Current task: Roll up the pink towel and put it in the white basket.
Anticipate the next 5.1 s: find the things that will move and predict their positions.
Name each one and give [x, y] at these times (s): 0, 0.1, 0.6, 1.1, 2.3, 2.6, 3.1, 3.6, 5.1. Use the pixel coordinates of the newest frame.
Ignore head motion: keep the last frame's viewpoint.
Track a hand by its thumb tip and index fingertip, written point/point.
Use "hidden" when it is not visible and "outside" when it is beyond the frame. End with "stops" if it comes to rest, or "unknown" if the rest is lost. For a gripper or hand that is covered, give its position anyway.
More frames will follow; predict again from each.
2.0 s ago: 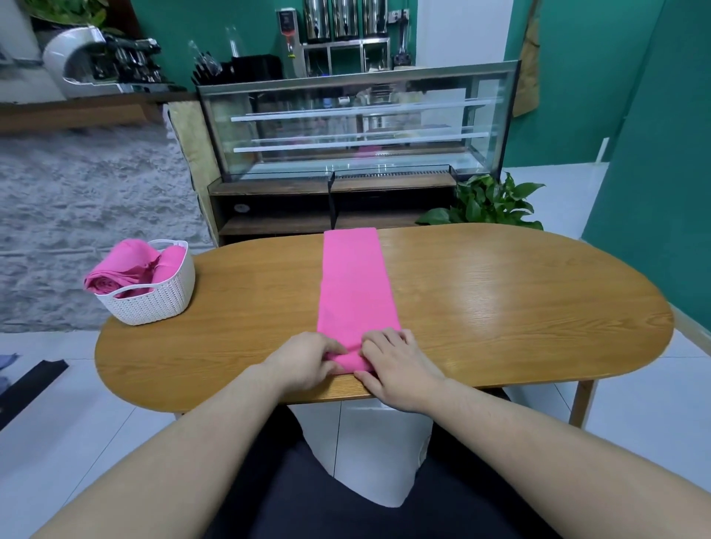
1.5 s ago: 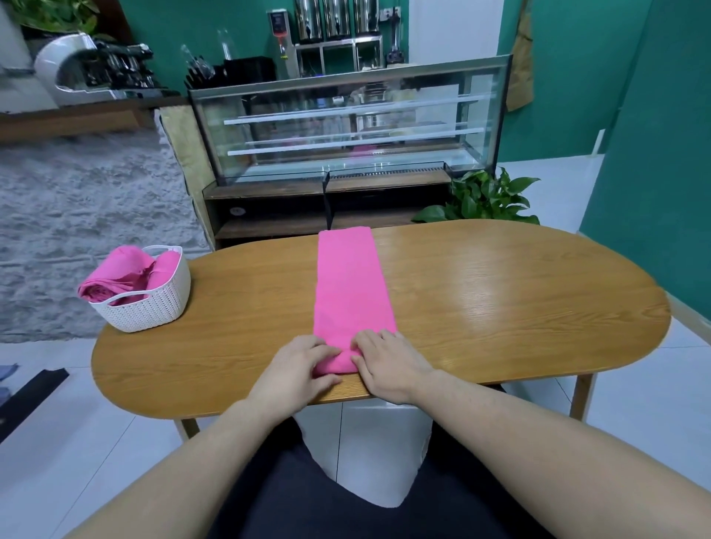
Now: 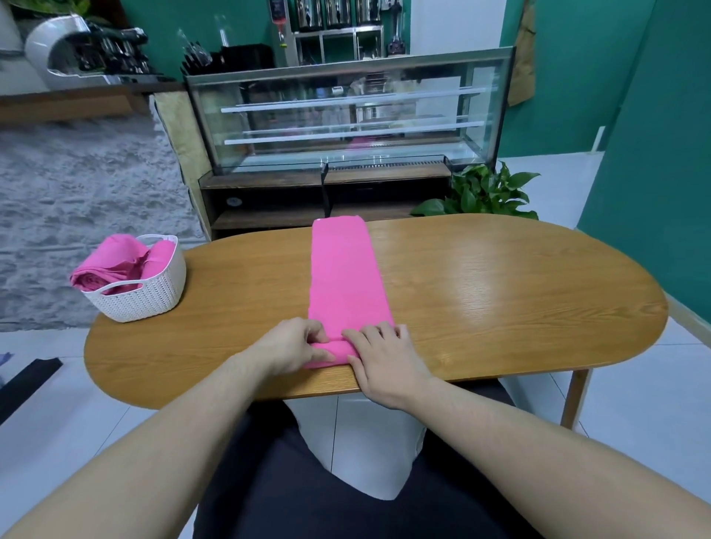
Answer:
pink towel with loop: [347, 289] [346, 290] [346, 291] [343, 289] [334, 296] [336, 298] [335, 299] [339, 302] [343, 301]
left hand: [333, 358]/[325, 348] [331, 357]/[327, 343] [333, 358]/[333, 337] [336, 360]/[336, 334] [333, 338]/[328, 344] [331, 349]/[326, 359] [328, 335]/[323, 348] [332, 346]/[325, 361] [331, 340]/[328, 349]
right hand: [352, 356]/[353, 337] [350, 354]/[352, 336] [349, 356]/[362, 349] [344, 345]/[354, 333] [351, 343]/[365, 346] [344, 342]/[360, 346] [346, 342]/[363, 353] [343, 337]/[357, 343] [347, 329]/[359, 339]

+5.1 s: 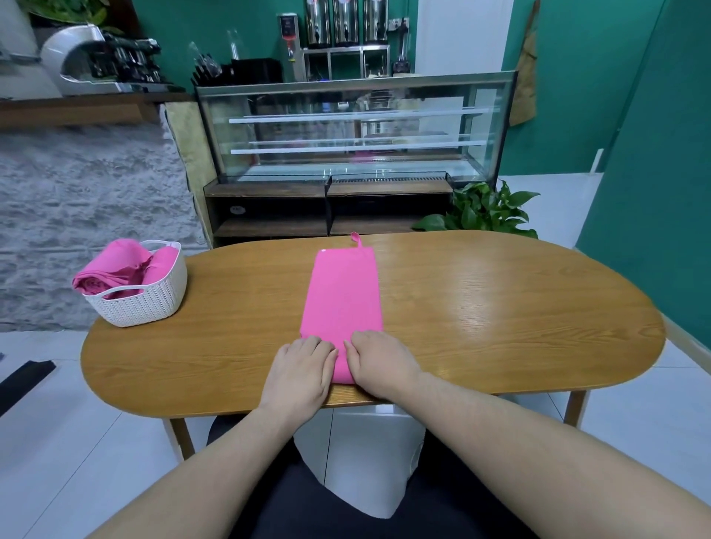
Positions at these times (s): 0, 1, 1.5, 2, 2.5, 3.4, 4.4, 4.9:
left hand: [330, 352]/[326, 360] [322, 354]/[319, 358] [327, 336]/[319, 355] [324, 351]/[320, 363] [328, 342]/[328, 347] [307, 337]/[306, 359] [313, 346]/[317, 354] [313, 337]/[309, 360]
right hand: [346, 341]/[358, 352] [343, 338]/[354, 347] [344, 345]/[359, 354] [342, 338]/[351, 349] [337, 344]/[352, 355] [328, 359]/[344, 354] stops

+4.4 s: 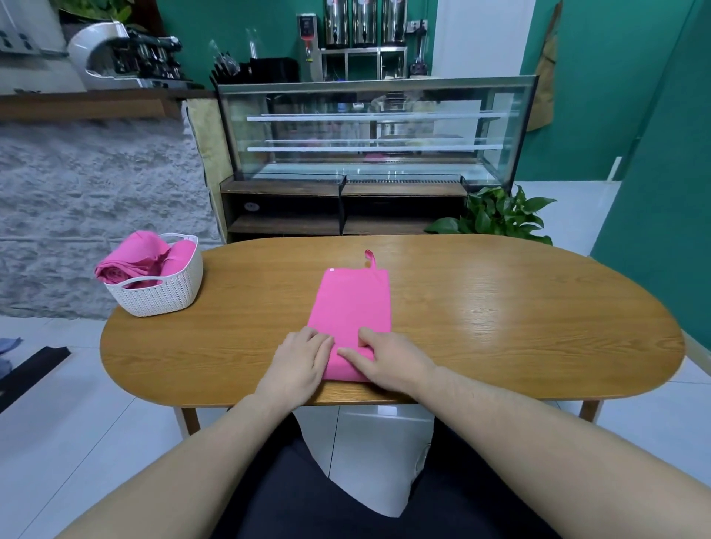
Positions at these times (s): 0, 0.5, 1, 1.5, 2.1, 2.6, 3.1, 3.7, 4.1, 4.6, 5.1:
left hand: [327, 342]/[331, 351] [327, 333]/[323, 356] [333, 340]/[329, 352] [315, 328]/[322, 346] [330, 329]/[325, 355] [329, 337]/[326, 349] [324, 334]/[325, 344] [328, 328]/[324, 352] [327, 343]/[330, 346] [328, 326]/[319, 350] [330, 335]/[322, 353]
right hand: [341, 350]/[367, 353] [341, 351]/[364, 358] [341, 349]/[360, 355] [346, 347]/[364, 353] [341, 364]/[357, 354] [340, 354]/[359, 356] [338, 365]/[362, 353] [344, 363]/[358, 348] [334, 362]/[357, 351] [343, 374]/[359, 346] [338, 372]/[358, 351]

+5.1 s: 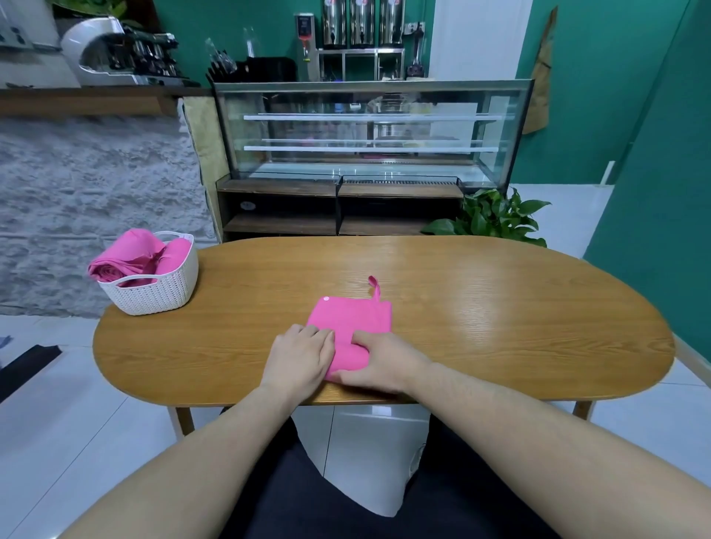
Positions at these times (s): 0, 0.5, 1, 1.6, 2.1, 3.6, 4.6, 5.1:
pink towel with loop: [347, 337] [346, 339] [342, 342] [346, 349] [342, 349] [348, 349] [352, 340] [361, 317]
left hand: [326, 337]/[317, 355] [330, 333]/[324, 352] [331, 325]/[324, 348] [331, 334]/[320, 358] [325, 338]/[318, 356] [336, 320]/[328, 336] [346, 363]/[344, 323] [358, 343]/[356, 286]
right hand: [334, 374]/[354, 353] [338, 376]/[352, 348] [339, 380]/[348, 334] [338, 371]/[356, 345] [330, 378]/[354, 351] [341, 368]/[348, 328] [358, 361]/[355, 317] [353, 330]/[364, 284]

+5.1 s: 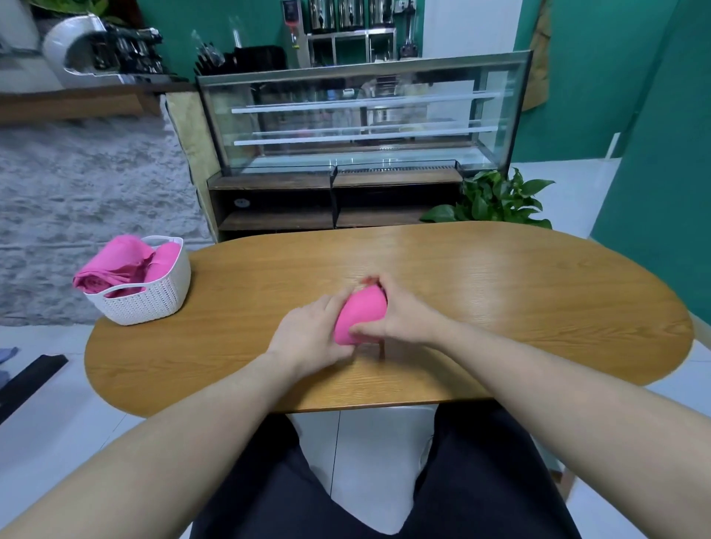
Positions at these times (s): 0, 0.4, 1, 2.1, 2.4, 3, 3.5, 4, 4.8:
pink towel with loop: [358, 316] [332, 296] [337, 301] [358, 311] [339, 298] [291, 315] [189, 249] [131, 212] [107, 229]
left hand: [356, 343]/[351, 283] [350, 292]/[318, 278] [352, 303]/[324, 282] [366, 333]/[351, 279] [357, 301]/[327, 279] [310, 340]/[312, 302] [243, 275]/[222, 239] [179, 232]/[143, 218] [88, 250]/[98, 270]
right hand: [350, 330]/[360, 281] [369, 299]/[367, 294] [399, 280]/[374, 266] [419, 252]/[410, 264] [345, 281]/[350, 262] [310, 338]/[312, 300] [273, 311]/[265, 295] [207, 315]/[203, 313] [166, 253]/[175, 256]

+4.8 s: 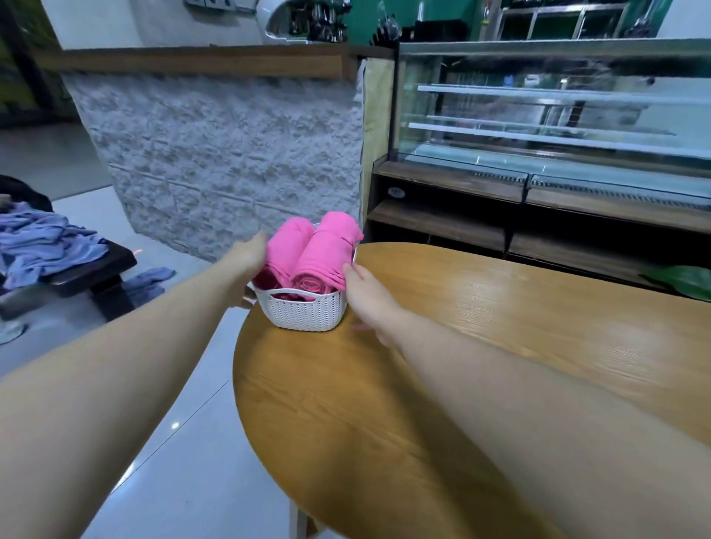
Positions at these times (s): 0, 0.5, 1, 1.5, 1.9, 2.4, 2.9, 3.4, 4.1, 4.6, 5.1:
pink towel with loop: [328, 252] [328, 252] [328, 252] [328, 252] outside outside outside outside stops
white woven basket: [304, 298] [327, 310] [466, 372] [579, 425] stops
rolled pink towel: [284, 252] [284, 252] [284, 252] [284, 252] [558, 358] [582, 358] [475, 363] [498, 408] stops
rolled pink towel: [348, 277] [348, 277] [348, 277] [348, 277] [348, 277] [348, 277] [348, 277] [348, 277] [599, 395] [591, 393] [592, 391]
left hand: [265, 236]/[267, 257] [280, 262]/[296, 281] [410, 291]/[421, 331] [541, 325]/[526, 368] [638, 348]/[552, 309] [605, 327]/[562, 292] [484, 333]/[465, 298] [525, 328]/[520, 315] [615, 434]/[570, 371] [585, 428]/[581, 360] [595, 394]/[578, 356]
right hand: [345, 262]/[347, 262] [372, 261]/[360, 290] [555, 316]/[527, 354] outside/[693, 423] [664, 324]/[697, 313] [671, 321]/[687, 310] outside outside [618, 448]/[597, 378] [611, 447]/[569, 370] [596, 401]/[575, 346]

